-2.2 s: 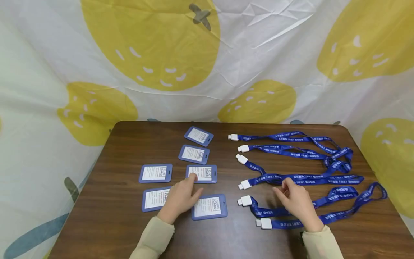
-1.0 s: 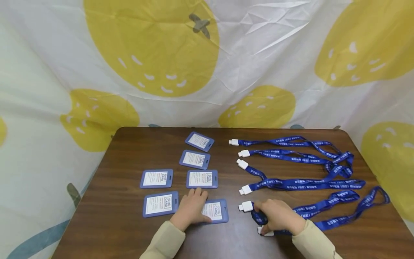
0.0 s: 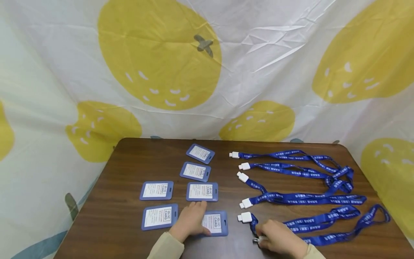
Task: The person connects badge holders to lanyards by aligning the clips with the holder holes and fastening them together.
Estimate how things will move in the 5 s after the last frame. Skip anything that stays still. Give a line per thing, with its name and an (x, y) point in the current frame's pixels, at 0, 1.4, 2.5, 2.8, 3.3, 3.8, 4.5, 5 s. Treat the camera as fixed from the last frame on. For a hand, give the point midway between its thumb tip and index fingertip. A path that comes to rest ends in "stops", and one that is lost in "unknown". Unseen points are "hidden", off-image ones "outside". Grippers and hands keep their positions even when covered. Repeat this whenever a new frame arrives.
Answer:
blue badge holder: (212, 224) (219, 208) (219, 211) (219, 212) (219, 213) (219, 213) (213, 227) (207, 232)
blue lanyard with white clip: (327, 239) (315, 236) (314, 236) (313, 236) (313, 235) (312, 235) (310, 234) (308, 235)
left hand: (205, 216) (212, 199) (216, 200) (216, 200) (215, 198) (215, 198) (208, 210) (201, 216)
right hand: (252, 232) (236, 204) (233, 207) (233, 208) (232, 208) (232, 209) (236, 229) (244, 232)

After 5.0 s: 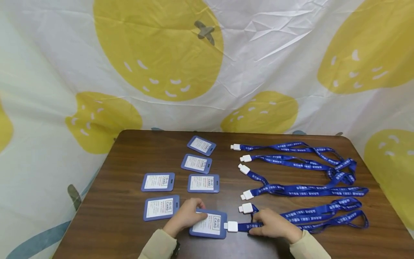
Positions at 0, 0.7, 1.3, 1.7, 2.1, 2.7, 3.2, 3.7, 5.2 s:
blue badge holder: (203, 183) (203, 183) (203, 183) (203, 183) (205, 183) (205, 184) (205, 183) (204, 184) (211, 173)
blue lanyard with white clip: (310, 213) (310, 213) (310, 213) (311, 212) (310, 213) (306, 212) (306, 212) (307, 212) (303, 208)
left hand: (202, 208) (200, 208) (199, 198) (196, 177) (199, 176) (198, 178) (198, 177) (200, 176) (203, 166)
right hand: (245, 223) (247, 201) (237, 200) (237, 200) (236, 197) (231, 193) (230, 190) (230, 182) (230, 172)

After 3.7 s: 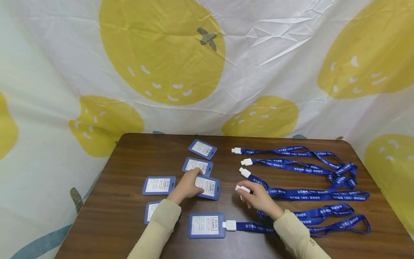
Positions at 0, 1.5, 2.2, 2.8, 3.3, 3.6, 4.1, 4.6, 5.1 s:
blue badge holder: (206, 187) (212, 176) (216, 178) (217, 178) (217, 180) (217, 180) (210, 184) (201, 190) (199, 197)
blue lanyard with white clip: (308, 216) (305, 213) (304, 212) (303, 212) (304, 211) (303, 212) (304, 210) (288, 211) (296, 210)
left hand: (201, 179) (205, 169) (208, 170) (208, 171) (209, 172) (208, 172) (202, 175) (194, 181) (193, 187)
right hand: (231, 185) (232, 175) (231, 177) (229, 179) (228, 181) (228, 181) (232, 188) (253, 198) (267, 202)

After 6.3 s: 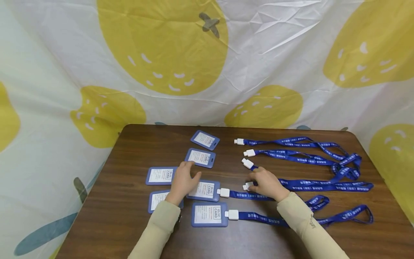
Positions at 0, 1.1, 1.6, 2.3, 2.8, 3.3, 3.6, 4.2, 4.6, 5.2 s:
blue badge holder: (201, 158) (202, 158) (201, 158) (198, 158) (201, 158) (207, 159) (209, 160) (212, 160) (215, 159) (219, 160)
left hand: (195, 165) (193, 152) (193, 154) (192, 155) (195, 154) (196, 151) (199, 152) (204, 153) (207, 154) (210, 155)
right hand: (242, 181) (239, 181) (238, 181) (235, 175) (237, 170) (234, 167) (233, 165) (236, 161) (232, 160) (230, 162)

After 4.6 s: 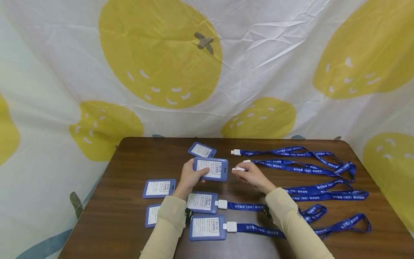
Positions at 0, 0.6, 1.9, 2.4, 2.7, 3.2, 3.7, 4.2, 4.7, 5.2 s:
blue badge holder: (211, 168) (214, 170) (217, 171) (213, 172) (208, 172) (202, 173) (202, 176) stops
left hand: (204, 164) (207, 165) (209, 165) (204, 166) (200, 166) (194, 166) (191, 169) (189, 167) (190, 155) (195, 145)
right hand: (229, 170) (227, 171) (227, 174) (224, 175) (229, 179) (242, 182) (244, 174) (242, 171) (239, 171) (238, 171)

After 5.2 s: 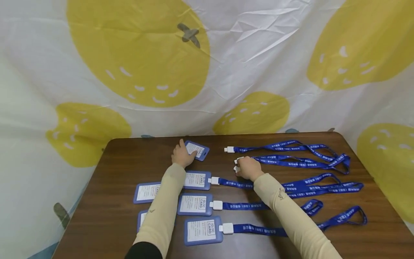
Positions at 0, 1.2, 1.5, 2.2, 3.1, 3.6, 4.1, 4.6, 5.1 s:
blue badge holder: (196, 150) (198, 156) (198, 154) (201, 156) (210, 159) (211, 159) (213, 160) (214, 161) (210, 161)
left hand: (187, 144) (190, 151) (191, 150) (192, 152) (201, 153) (201, 154) (203, 154) (204, 155) (200, 152)
right hand: (233, 169) (231, 170) (230, 167) (228, 161) (224, 160) (224, 162) (225, 162) (225, 163) (220, 163)

